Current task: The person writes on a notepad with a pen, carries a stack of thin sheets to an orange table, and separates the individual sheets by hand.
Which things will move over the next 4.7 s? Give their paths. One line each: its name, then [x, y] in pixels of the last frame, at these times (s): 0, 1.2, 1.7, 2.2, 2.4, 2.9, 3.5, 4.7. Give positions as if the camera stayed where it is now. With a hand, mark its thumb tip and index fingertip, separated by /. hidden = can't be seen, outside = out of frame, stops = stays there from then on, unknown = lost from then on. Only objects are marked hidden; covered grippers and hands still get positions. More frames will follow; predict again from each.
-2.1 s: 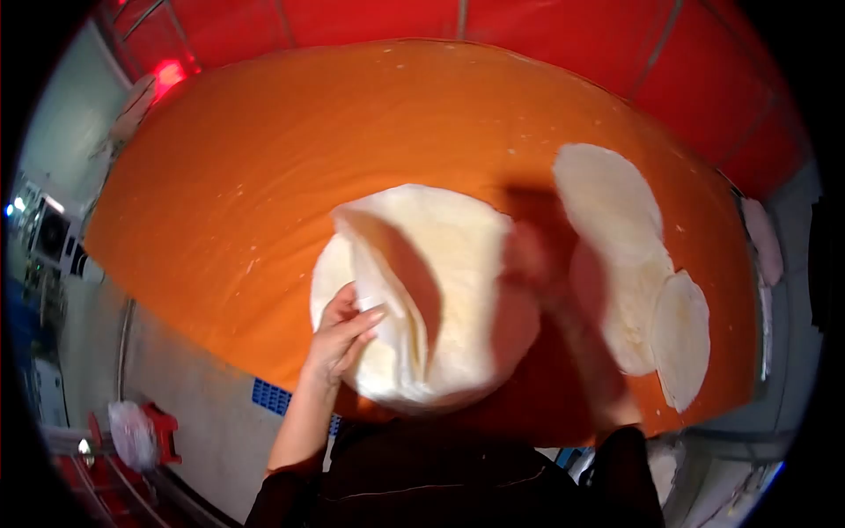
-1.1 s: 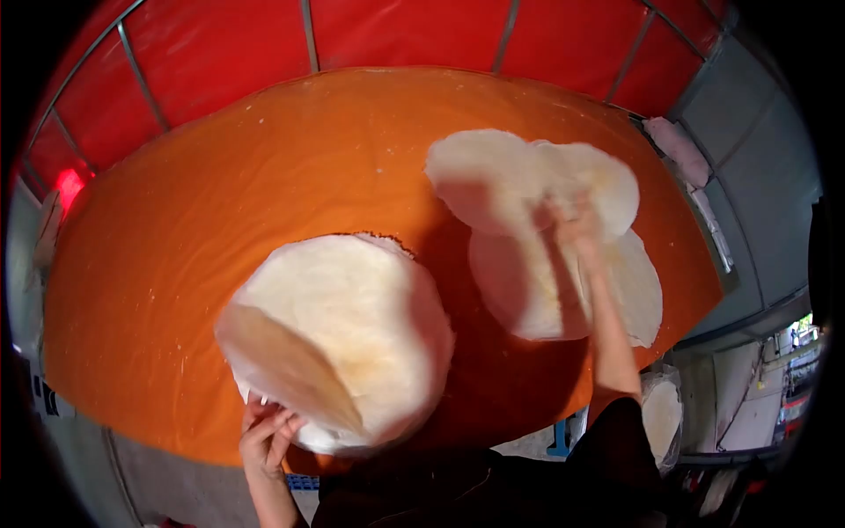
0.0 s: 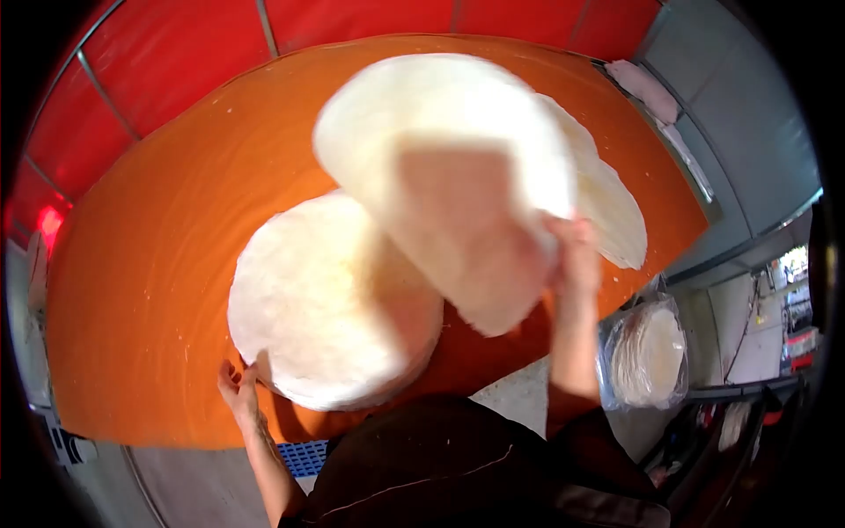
stack of thin round sheets: [330, 304] [300, 314] [313, 299] [325, 295] [329, 297] [305, 281] [309, 302] [292, 298]
thin round white sheet: [449, 178] [524, 265] stops
thin round white sheet: hidden hidden [275, 317] [403, 66] [449, 33] [425, 70] stops
thin round white sheet: hidden hidden hidden hidden hidden hidden [267, 320] [319, 95]
left hand: [247, 365]/[235, 356] [270, 353]/[251, 322] [272, 352]/[262, 336] [266, 366]/[242, 360] [266, 376]/[244, 368] [264, 353]/[241, 336] [268, 347]/[253, 341] [279, 337]/[257, 339]
right hand: [541, 225]/[535, 218] [292, 369]/[297, 306] [303, 340]/[293, 322] outside [518, 35]/[517, 40] [281, 371]/[255, 288] [292, 334]/[290, 323] [284, 367]/[262, 287]

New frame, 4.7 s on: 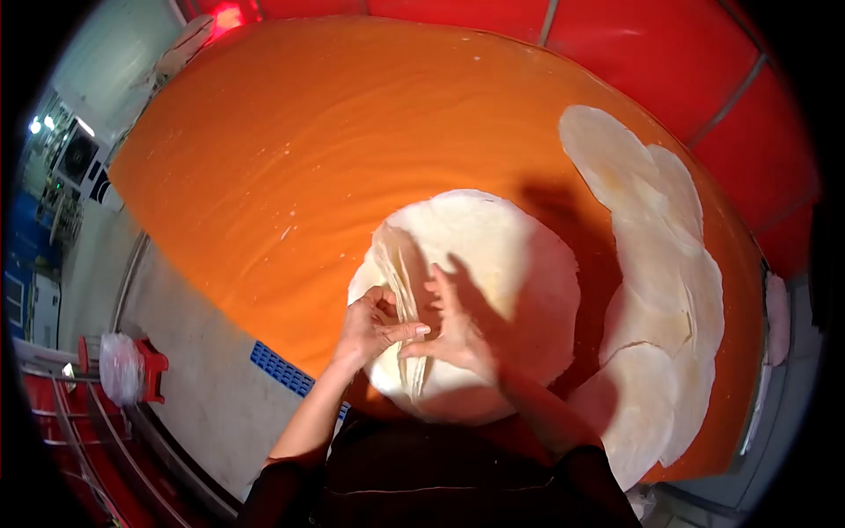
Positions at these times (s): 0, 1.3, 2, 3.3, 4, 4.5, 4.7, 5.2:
stack of thin round sheets: [465, 304] [465, 311] [445, 316] [424, 308] [420, 306] [424, 308] [427, 307] [420, 306]
thin round white sheet: hidden hidden [463, 310] [559, 326] stops
left hand: [424, 326]/[397, 306] [405, 320]/[401, 299] [379, 297]/[384, 299] [378, 317]/[394, 283] [367, 319]/[394, 282] [379, 322]/[401, 271] [373, 324]/[399, 269] [359, 321]/[392, 275]
right hand: [405, 354]/[441, 267] [485, 334]/[497, 288] [441, 279]/[442, 278] [387, 345]/[427, 298] [371, 356]/[423, 312] [392, 371]/[428, 321] [401, 362]/[429, 322] [402, 345]/[427, 328]

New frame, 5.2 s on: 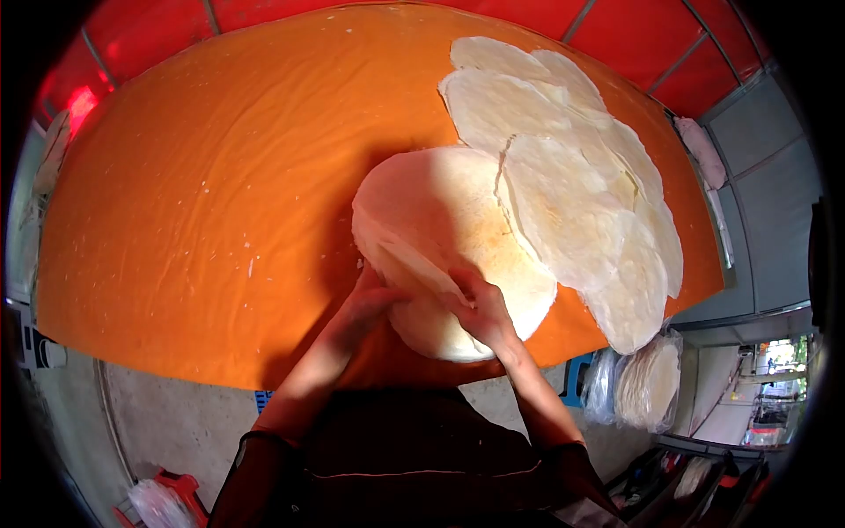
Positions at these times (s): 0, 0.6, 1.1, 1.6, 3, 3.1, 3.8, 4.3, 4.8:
stack of thin round sheets: [452, 248] [359, 250] [317, 279] [302, 286] [273, 296] [270, 298] [234, 308] [228, 306] [240, 297]
thin round white sheet: [429, 271] [666, 196] [551, 280] [487, 321] stops
thin round white sheet: hidden hidden hidden hidden [452, 178] [442, 206] stops
thin round sheet with brown spot: hidden hidden hidden hidden [269, 298] [267, 300] [252, 310] [245, 310] [256, 304]
left hand: [406, 293]/[404, 238] [278, 264]/[276, 232] [219, 337]/[225, 329] [221, 355]/[223, 323] [204, 382]/[204, 356] [209, 399]/[202, 361] [208, 353]/[194, 328] [207, 362]/[193, 336] [219, 369]/[202, 339]
right hand: [443, 298]/[452, 272] [605, 221]/[603, 208] [618, 297]/[617, 289] [525, 303]/[547, 266] [548, 185]/[554, 172] [538, 203]/[561, 179] [261, 356]/[250, 321] [241, 357]/[237, 331] [244, 366]/[239, 362]

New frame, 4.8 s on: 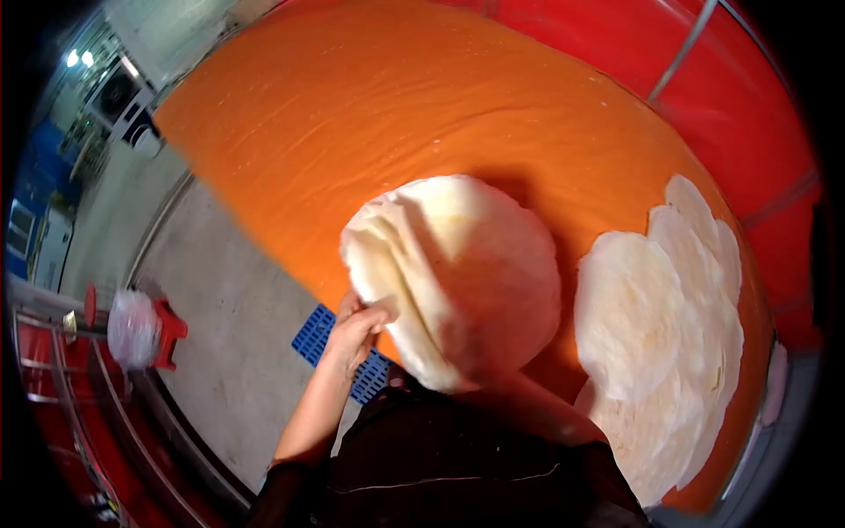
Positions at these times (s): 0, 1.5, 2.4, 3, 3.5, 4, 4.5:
stack of thin round sheets: [456, 277] [464, 270] [453, 281] [486, 259] [467, 265] [465, 265] [449, 281]
thin round sheet with brown spot: [442, 284] [626, 232] stops
thin round white sheet: hidden hidden [622, 153] [662, 164] [662, 164] [662, 164] hidden
thin round white sheet: hidden hidden hidden hidden hidden [492, 278] [691, 165]
left hand: [388, 317]/[383, 278] [424, 294]/[398, 266] [371, 332]/[366, 318] [433, 279]/[411, 260] [419, 286]/[401, 269] [392, 312]/[381, 293] [369, 331]/[370, 316]
right hand: [409, 331]/[401, 322] [448, 331]/[452, 274] [698, 148]/[694, 139] [475, 327]/[473, 243] [439, 314]/[436, 260] [422, 297]/[418, 280] [754, 183]/[754, 176]

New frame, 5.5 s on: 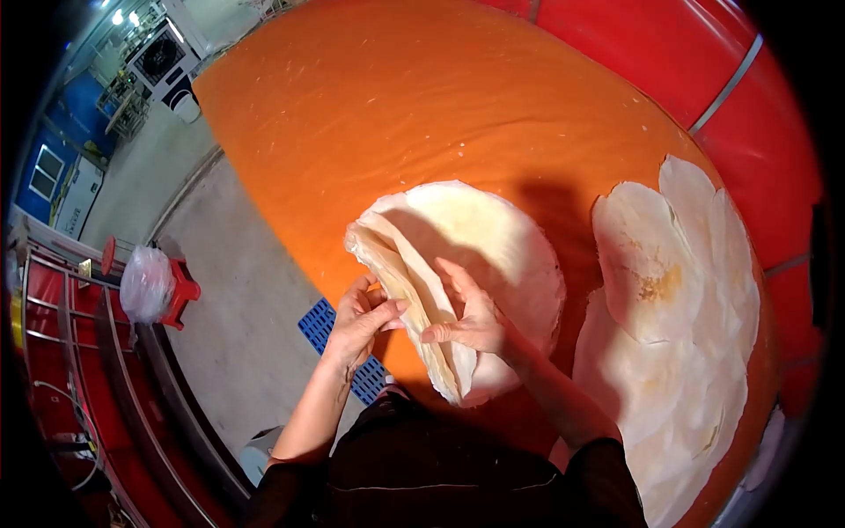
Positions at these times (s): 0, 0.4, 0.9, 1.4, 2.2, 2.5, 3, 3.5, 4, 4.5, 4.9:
stack of thin round sheets: [459, 284] [453, 290] [426, 309] [448, 292] [445, 282] [422, 265] [426, 275] [367, 230] [319, 189] [313, 185] [356, 208]
thin round white sheet: hidden [433, 298] [468, 258] [647, 177] [640, 181] stops
thin round browned sheet: hidden hidden hidden hidden hidden hidden [399, 246] [554, 377] [498, 343] stops
left hand: [402, 300]/[391, 272] [391, 307]/[382, 280] [368, 336]/[363, 311] [355, 342]/[355, 326] [387, 314]/[376, 278] [370, 318]/[377, 273] [345, 288]/[357, 267] [276, 189]/[291, 178] [278, 170]/[300, 152] [274, 179]/[299, 158] [275, 196]/[288, 184]
right hand: [423, 337]/[441, 260] [417, 339]/[425, 280] [471, 250]/[468, 227] [716, 204]/[723, 200] [415, 331]/[434, 275] [382, 336]/[416, 276] [406, 294]/[412, 274] [580, 472]/[589, 465] [282, 224]/[336, 178] [271, 213]/[307, 184] [295, 233]/[298, 236]

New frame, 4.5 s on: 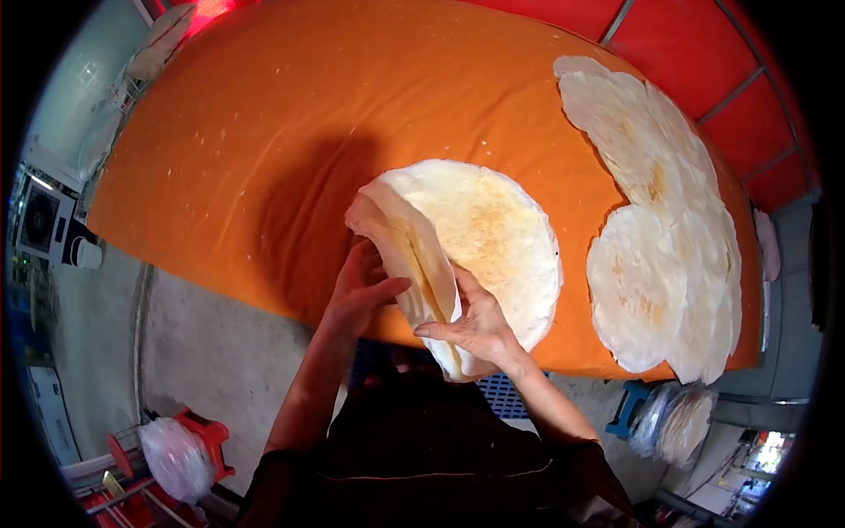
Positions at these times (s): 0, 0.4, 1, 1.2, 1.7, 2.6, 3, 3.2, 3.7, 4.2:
stack of thin round sheets: [462, 261] [467, 257] [422, 243] [425, 243] [407, 248] [409, 232] [377, 262] [376, 239] [383, 245] hidden
thin round browned sheet: hidden [446, 273] [610, 173] [616, 178] hidden hidden hidden hidden hidden hidden
thin round browned sheet: hidden hidden hidden hidden [552, 166] [604, 161] stops
thin round white sheet: hidden hidden hidden hidden hidden hidden [417, 235] [539, 224] [609, 264] [609, 264]
left hand: [403, 283]/[389, 237] [364, 299]/[363, 275] [320, 261]/[311, 260] [321, 269]/[314, 265] [319, 271]/[311, 266] [337, 263]/[333, 232] [308, 268]/[316, 263] [287, 248]/[296, 243] [273, 277]/[310, 259] [281, 296]/[311, 260]
right hand: [429, 323]/[439, 264] [432, 323]/[433, 323] [666, 178]/[676, 174] [591, 194]/[590, 186] [620, 156]/[623, 162] [364, 274]/[377, 224] [426, 240]/[423, 237] [629, 238]/[625, 233] [492, 300]/[494, 265] [527, 124]/[520, 126]

